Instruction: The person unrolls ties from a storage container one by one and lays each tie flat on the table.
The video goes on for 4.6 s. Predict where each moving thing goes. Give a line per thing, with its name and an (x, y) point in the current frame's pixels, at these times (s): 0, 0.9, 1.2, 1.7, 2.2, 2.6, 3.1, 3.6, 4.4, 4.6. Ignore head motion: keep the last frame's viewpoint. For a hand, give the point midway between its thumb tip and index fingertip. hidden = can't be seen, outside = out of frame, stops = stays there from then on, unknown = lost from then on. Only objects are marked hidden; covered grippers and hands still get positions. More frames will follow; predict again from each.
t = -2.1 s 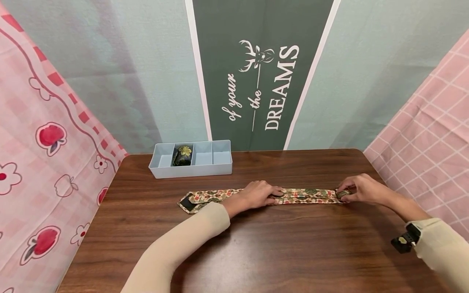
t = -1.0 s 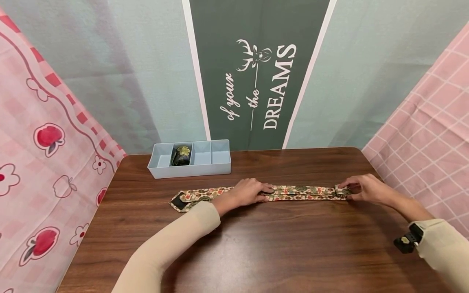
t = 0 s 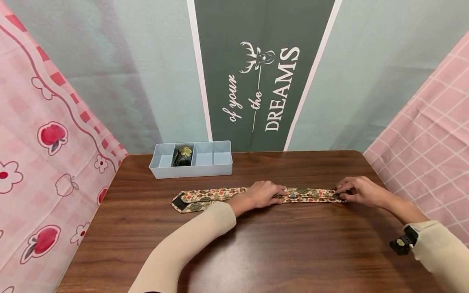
beige patterned tie: (284, 195) (279, 195) (276, 196) (275, 195) (283, 196) (245, 195) (242, 195) (239, 195) (235, 195) (234, 195)
left hand: (292, 200) (285, 200) (283, 200) (281, 201) (292, 198) (296, 199) (294, 200) (289, 199) (284, 200) (283, 201)

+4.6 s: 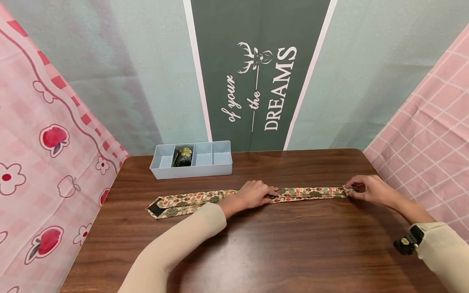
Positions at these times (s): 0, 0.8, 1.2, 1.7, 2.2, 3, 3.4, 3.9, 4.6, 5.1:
beige patterned tie: (234, 195) (234, 195) (237, 195) (235, 195) (234, 194) (261, 195) (250, 196) stops
left hand: (283, 200) (284, 199) (290, 199) (286, 199) (282, 198) (266, 193) (251, 188) (223, 184) (182, 190) (163, 198)

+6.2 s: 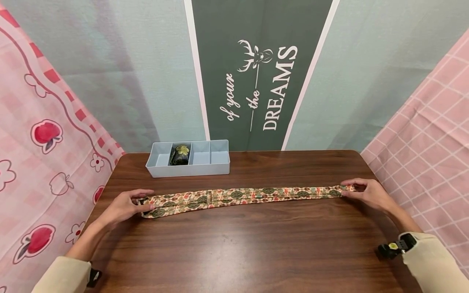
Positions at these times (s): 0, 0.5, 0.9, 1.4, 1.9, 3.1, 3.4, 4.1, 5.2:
beige patterned tie: (246, 196) (246, 196) (247, 196) (247, 196) (245, 191) (241, 182) stops
left hand: (155, 200) (158, 201) (160, 203) (157, 199) (153, 189) (155, 182) (154, 185) (154, 185) (157, 158)
right hand: (350, 190) (350, 190) (350, 190) (353, 189) (356, 184) (342, 172) (341, 175) (341, 177) (324, 156)

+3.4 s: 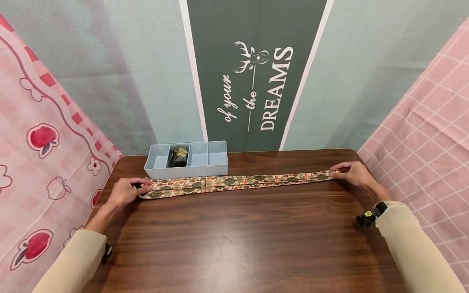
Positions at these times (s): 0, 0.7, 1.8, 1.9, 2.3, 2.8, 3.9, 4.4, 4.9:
left hand: (153, 187) (152, 187) (155, 160) (159, 159) (167, 157) unknown
right hand: (338, 174) (338, 175) (321, 156) (317, 154) (298, 152) (273, 150) (210, 149) (191, 149) (180, 153)

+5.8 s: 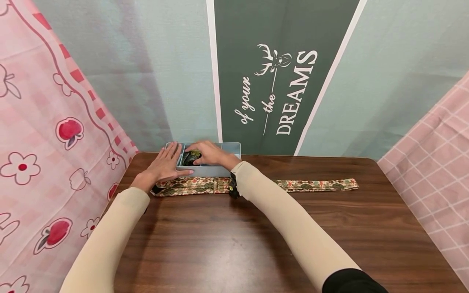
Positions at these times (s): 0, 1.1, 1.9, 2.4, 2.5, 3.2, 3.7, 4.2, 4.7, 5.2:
navy tie with green flowers: (191, 157) (191, 156) (203, 153) (221, 163) (226, 164) (256, 178) (270, 196) (277, 204) (276, 206) (275, 207)
right hand: (191, 158) (192, 152) (206, 148) (224, 158) (230, 161) (262, 175) (277, 193) (284, 204) stops

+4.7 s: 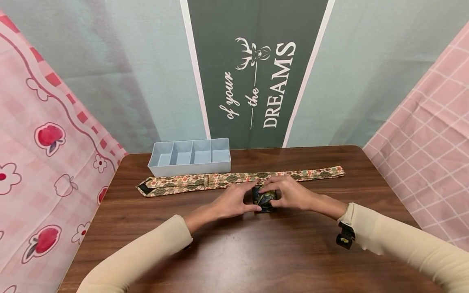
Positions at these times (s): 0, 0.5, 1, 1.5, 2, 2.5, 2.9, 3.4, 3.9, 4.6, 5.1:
navy tie with green flowers: (264, 199) (263, 200) (264, 200) (270, 199) (271, 200) stops
left hand: (265, 195) (264, 198) (258, 206) (259, 208) (258, 210) (256, 209) (252, 208) (256, 205) (271, 205) (270, 206) (264, 207)
right hand: (270, 199) (271, 199) (272, 203) (274, 198) (283, 202) (284, 199) (289, 198) (293, 197) (290, 200) (288, 197) (294, 199)

